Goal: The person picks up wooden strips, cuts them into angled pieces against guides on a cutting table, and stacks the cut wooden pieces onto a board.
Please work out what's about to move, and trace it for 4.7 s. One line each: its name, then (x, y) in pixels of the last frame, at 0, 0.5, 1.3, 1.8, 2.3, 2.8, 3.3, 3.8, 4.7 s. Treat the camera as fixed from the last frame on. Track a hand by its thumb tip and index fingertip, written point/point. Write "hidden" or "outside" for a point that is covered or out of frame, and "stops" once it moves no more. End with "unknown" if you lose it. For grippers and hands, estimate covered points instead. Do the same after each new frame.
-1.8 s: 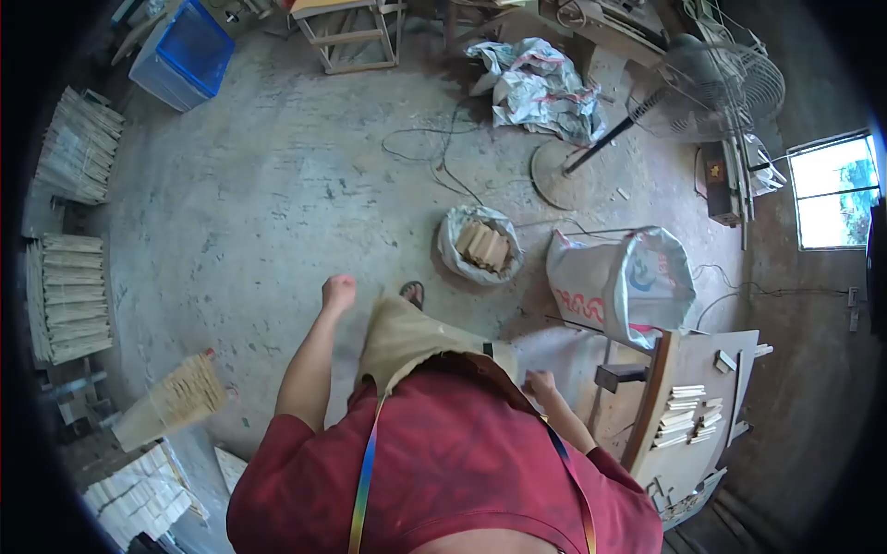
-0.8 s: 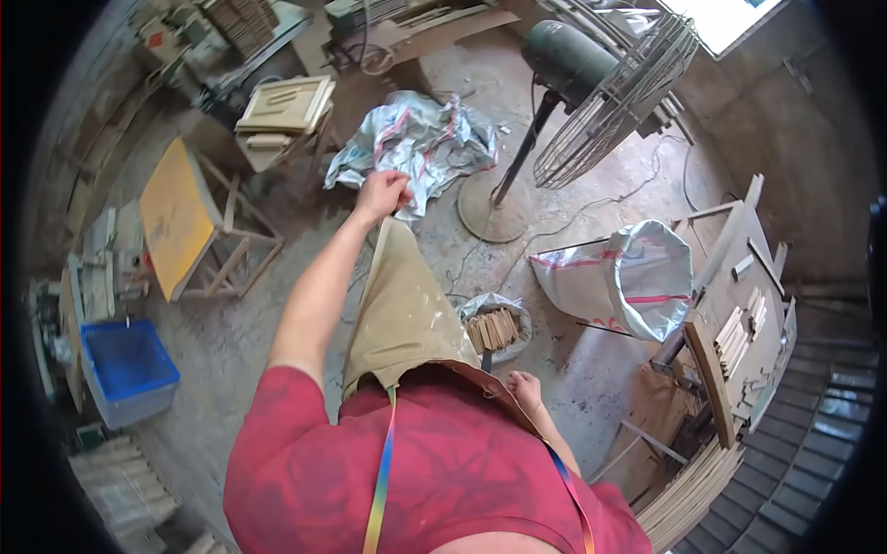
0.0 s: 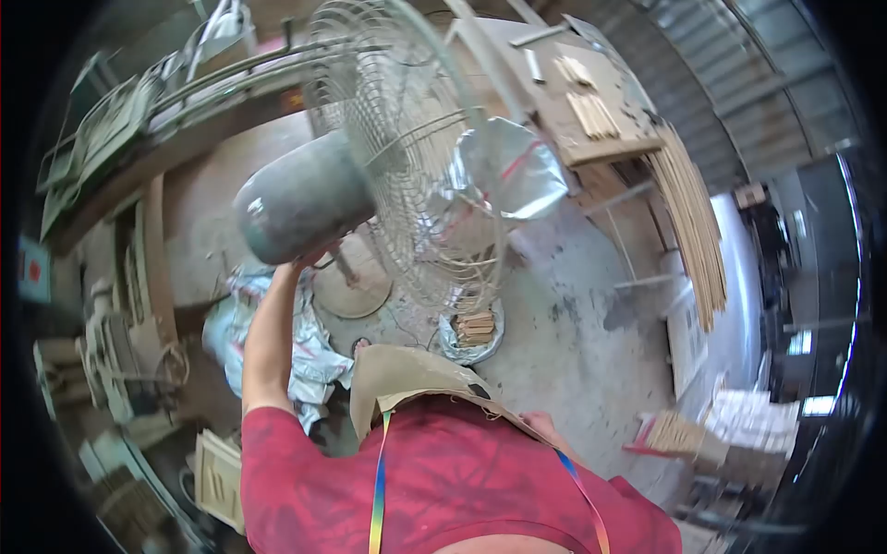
metal pedestal fan: (367, 173) (380, 159) (380, 173) (354, 166) (302, 174) hidden hidden hidden hidden
left hand: (322, 227)/(328, 220) (357, 214)/(354, 208) (362, 232)/(359, 221) (351, 239)/(343, 236) (358, 365)/(349, 363) (628, 321)/(615, 318) (678, 388)/(677, 387) (792, 431)/(782, 432) (750, 502)/(744, 515)
right hand: (521, 414)/(519, 416) (506, 414)/(503, 416) (500, 414)/(494, 414) (511, 422)/(505, 424) (554, 405)/(551, 405) (592, 434)/(586, 433) (688, 433)/(685, 411) (560, 444)/(556, 440) (523, 440)/(526, 438)

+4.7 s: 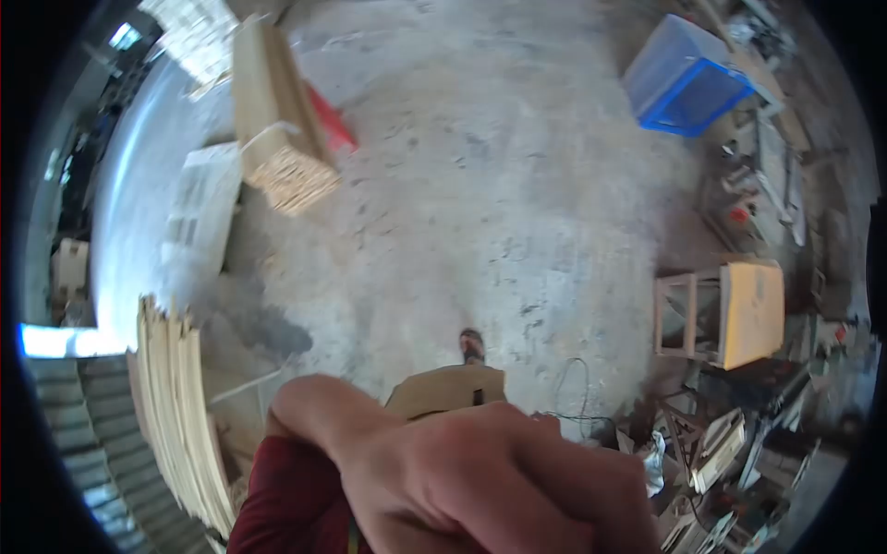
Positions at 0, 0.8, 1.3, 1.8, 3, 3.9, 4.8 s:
left hand: outside outside (330, 476)/(331, 477) (295, 464)/(297, 468) (321, 392)/(326, 399) (322, 347)/(327, 355) (321, 340)/(326, 347)
right hand: (533, 413)/(530, 418) (524, 340)/(527, 345) (384, 361)/(392, 361) (290, 363)/(299, 365) (288, 158)/(283, 151) (279, 153)/(268, 151) (267, 159)/(259, 161)

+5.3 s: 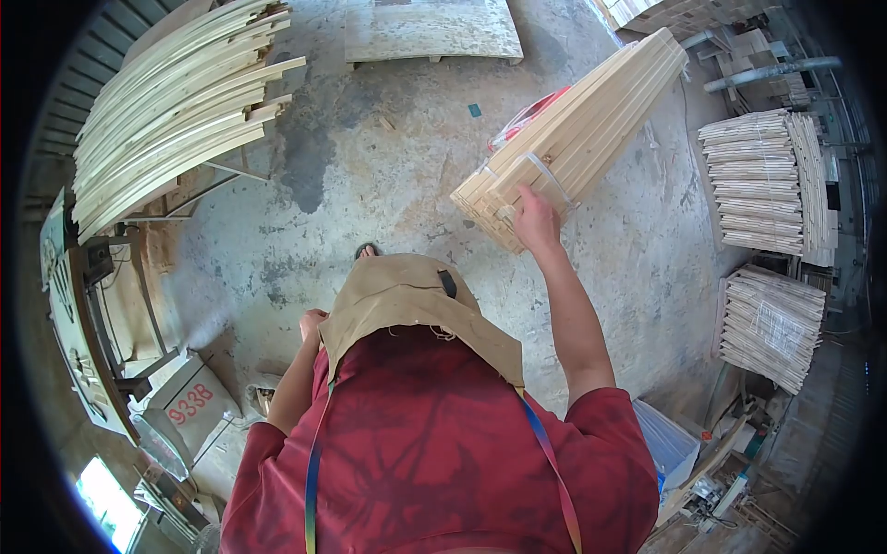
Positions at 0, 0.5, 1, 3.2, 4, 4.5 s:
left hand: (331, 312)/(325, 314) (333, 319)/(329, 322) (358, 379)/(354, 381) (386, 412)/(389, 401) (411, 426)/(408, 424) (395, 409)/(394, 404)
right hand: (521, 209)/(519, 188) (439, 271)/(435, 267) (448, 352)/(451, 350) (502, 394)/(502, 394) (529, 386)/(527, 386) (505, 373)/(506, 372)

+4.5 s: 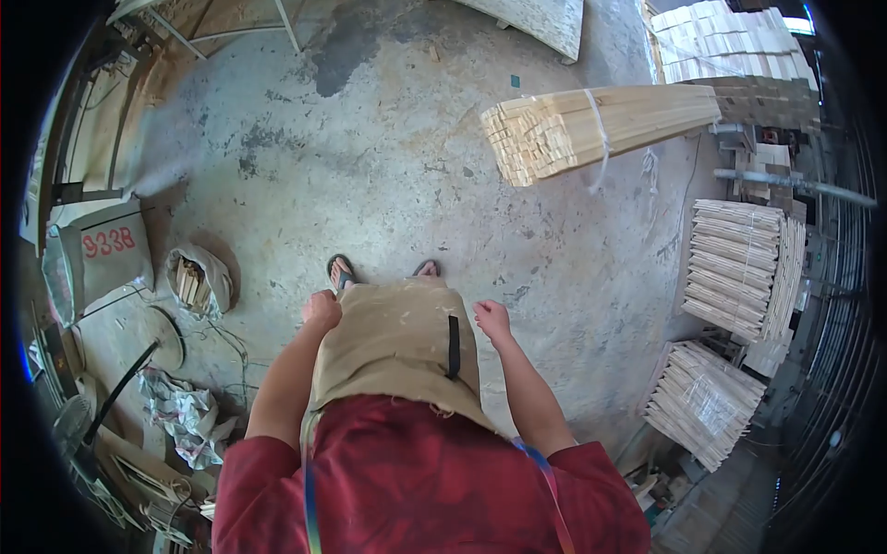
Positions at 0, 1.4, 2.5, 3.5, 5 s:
left hand: (334, 305)/(333, 301) (502, 139)/(512, 120) (504, 135)/(516, 116) (507, 129)/(523, 109) (516, 123)/(531, 102)
right hand: (474, 307)/(473, 308) (447, 259)/(454, 255) (447, 257)/(454, 255) unknown

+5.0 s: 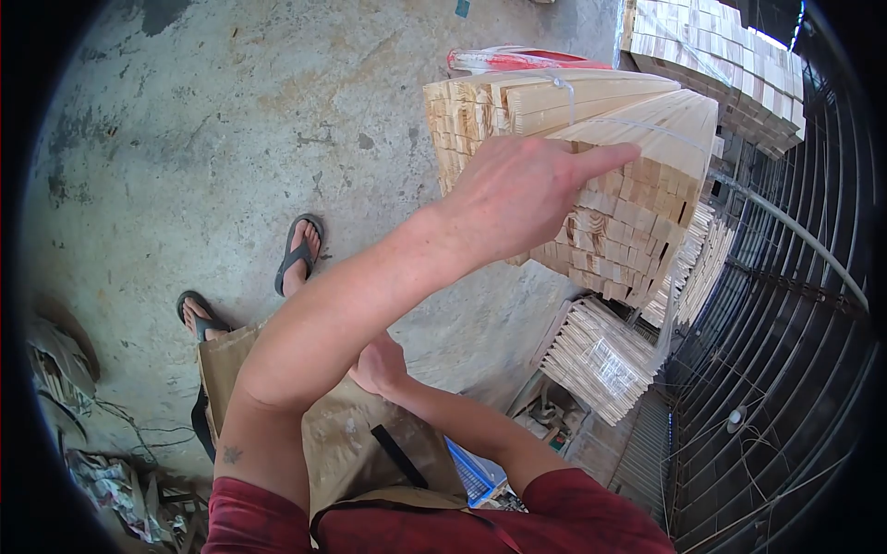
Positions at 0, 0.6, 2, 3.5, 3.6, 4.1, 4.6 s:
left hand: (559, 185)/(623, 151) (593, 190)/(655, 156) (168, 488)/(154, 476) (128, 495)/(130, 486) (109, 493)/(113, 485) unknown
right hand: (347, 350)/(356, 339) (346, 350)/(358, 340) (306, 410)/(302, 401) unknown

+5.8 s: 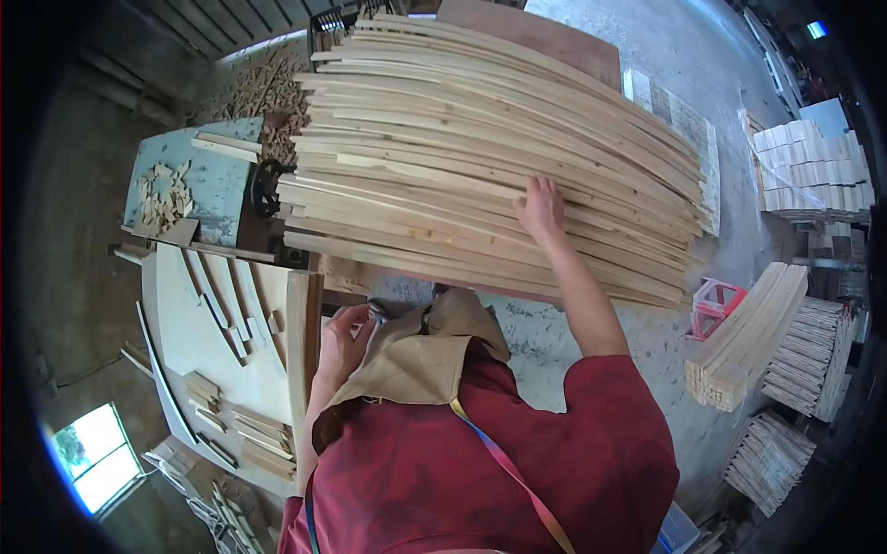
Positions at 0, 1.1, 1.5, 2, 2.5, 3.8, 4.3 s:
long thin wooden strips: (488, 187) (539, 168) (499, 166) (455, 148) (457, 119) (332, 245) (325, 245)
left hand: (371, 323)/(366, 311) (384, 289)/(383, 278) (381, 289)/(379, 275) (366, 297)/(361, 285) (365, 291)/(361, 279) (195, 271)/(236, 241) (195, 266)/(225, 249)
right hand: (521, 199)/(528, 183) (527, 173)/(528, 157) (525, 178)/(524, 173) (522, 185)/(525, 169) (519, 164)/(532, 155) (469, 253)/(481, 248) (470, 246)/(491, 241)

